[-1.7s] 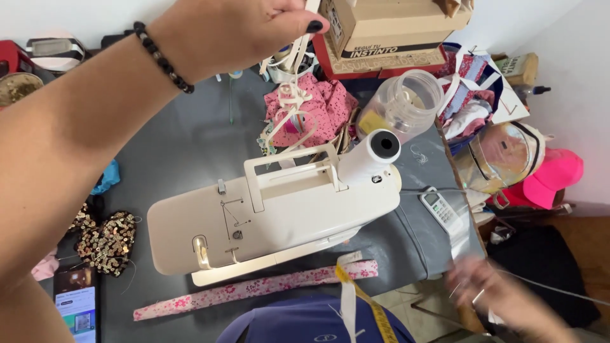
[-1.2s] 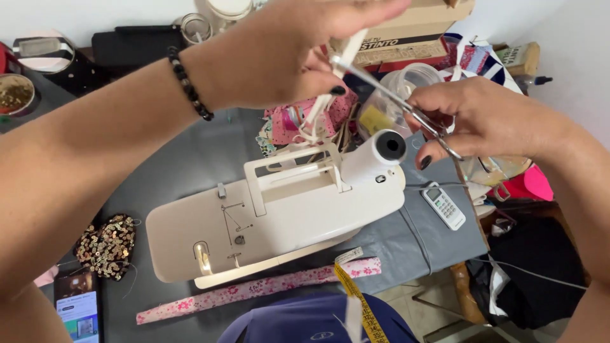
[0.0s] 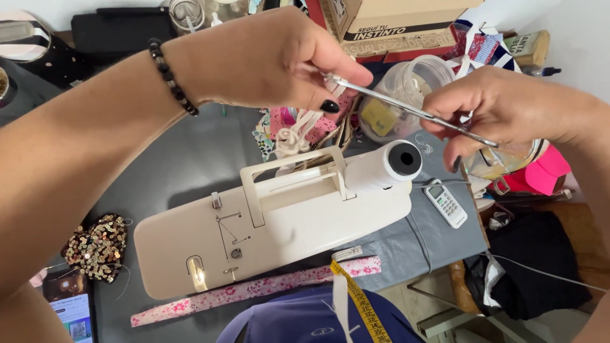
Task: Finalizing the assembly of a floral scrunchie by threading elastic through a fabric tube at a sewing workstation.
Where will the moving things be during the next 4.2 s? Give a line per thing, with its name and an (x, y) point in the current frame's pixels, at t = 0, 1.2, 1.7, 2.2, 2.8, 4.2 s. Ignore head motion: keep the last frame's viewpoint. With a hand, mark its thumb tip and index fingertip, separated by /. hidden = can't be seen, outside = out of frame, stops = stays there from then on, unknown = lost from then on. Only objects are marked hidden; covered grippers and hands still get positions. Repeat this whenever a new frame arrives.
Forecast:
short white elastic strip: hidden hidden (369, 112) (373, 164) (382, 310) outside
metal scissors: (412, 110) hidden (398, 137) (398, 137) hidden hidden
right hand: (446, 166)/(450, 142) (422, 199)/(422, 192) (388, 39)/(385, 52) (436, 63)/(424, 76) (426, 303)/(398, 275) outside

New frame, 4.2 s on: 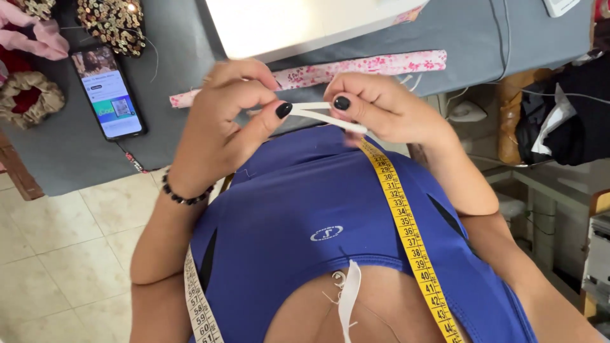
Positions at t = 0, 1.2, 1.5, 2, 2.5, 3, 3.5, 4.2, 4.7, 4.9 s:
short white elastic strip: (313, 111) (304, 76) (321, 71) (334, 82) (331, 78) (334, 87) (353, 92) (310, 100) (314, 109) (321, 101)
left hand: (281, 106)/(278, 116) (302, 70)/(326, 70) (317, 84)/(336, 66) (321, 88)/(339, 87) (321, 86)/(340, 83) (327, 99)/(337, 95) (290, 108)/(289, 137) (255, 71)/(266, 40) (300, 88)/(311, 101) (310, 98)/(321, 100)
right hand: (336, 103)/(332, 118) (317, 100)/(320, 123) (341, 84)/(338, 72) (351, 73)/(346, 72) (340, 88)/(342, 79) (341, 89)/(340, 86) (445, 39)/(446, 22) (379, 67)/(374, 68) (339, 101)/(342, 80) (336, 102)/(341, 86)

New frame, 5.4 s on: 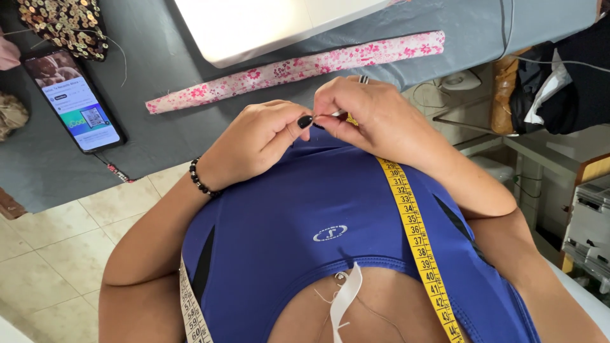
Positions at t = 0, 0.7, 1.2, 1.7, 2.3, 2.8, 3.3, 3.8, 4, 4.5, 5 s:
short white elastic strip: (322, 116) (334, 71) (316, 75) (313, 78) (341, 102) (325, 115) (324, 112) (319, 125) (319, 127) (333, 115) (337, 93)
left hand: (295, 124)/(304, 136) (275, 78)/(281, 107) (217, 83)/(216, 86) (279, 76)/(292, 96) (303, 96)/(315, 112) (317, 103)/(311, 128) (318, 100)/(313, 125) (317, 110)/(308, 137) (322, 112)/(319, 138) (320, 121)/(326, 125) (320, 106)/(325, 114)
right hand: (321, 119)/(323, 112) (432, 34)/(399, 88) (410, 46)/(418, 68) (345, 74)/(339, 77) (421, 51)/(410, 56) (339, 108)/(336, 116) (340, 107)/(336, 113) (335, 119)/(331, 118) (329, 118)/(338, 115) (377, 124)/(358, 122) (509, 93)/(514, 102)

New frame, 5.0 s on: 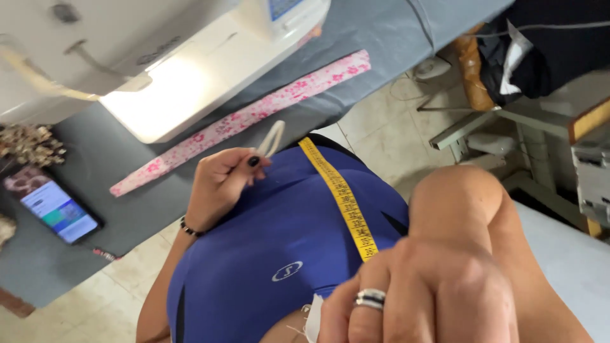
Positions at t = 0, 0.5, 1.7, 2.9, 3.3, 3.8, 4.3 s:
short white elastic strip: (271, 141) (299, 121) (121, 209) (83, 225) (99, 218) (97, 224) (106, 221)
black and gold sequin scrunchie: (29, 145) (29, 145) (29, 145) (33, 129) (55, 137) (70, 146) (82, 141)
left hand: (257, 157)/(266, 162) (283, 132)/(297, 142) (122, 214)/(120, 202) (51, 172)/(53, 169) (80, 187)/(87, 183) (96, 212)/(102, 209) (98, 211)/(100, 207)
right hand: (349, 149)/(371, 147) (298, 149)/(278, 99) (123, 206)/(119, 203) (43, 149)/(30, 151) (44, 140)/(32, 142) (45, 143)/(38, 149) (73, 154)/(39, 138)

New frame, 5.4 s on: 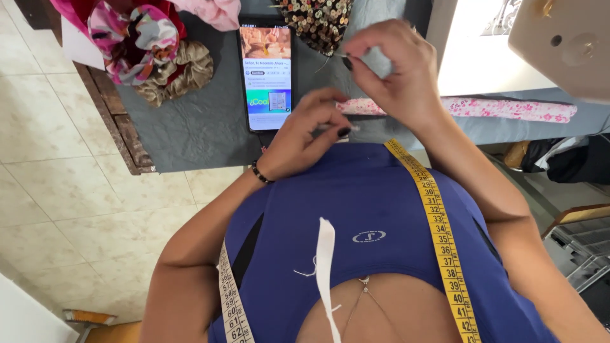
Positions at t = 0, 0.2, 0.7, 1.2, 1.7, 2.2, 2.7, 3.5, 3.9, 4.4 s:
short white elastic strip: (349, 131) (340, 136) (343, 138) (354, 144) (358, 152) (360, 156) (361, 155) (360, 161) stops
small safety pin: (337, 56) (344, 103) (346, 123) (360, 138) (368, 152) (367, 152) (366, 154) (361, 155) stops
left hand: (340, 127)/(347, 129) (329, 129)/(336, 124) (337, 134)/(340, 127) (352, 147)/(351, 138) (354, 154)/(354, 149) (358, 155)/(360, 148) (358, 157)/(359, 151) (358, 158)/(358, 157) stops
right hand: (356, 53)/(351, 51) (354, 102)/(362, 92) (351, 128)/(360, 104) (367, 139)/(370, 134) (380, 149)/(381, 143) (376, 149)/(374, 146) (374, 152)/(371, 151) (367, 160)/(367, 158) stops

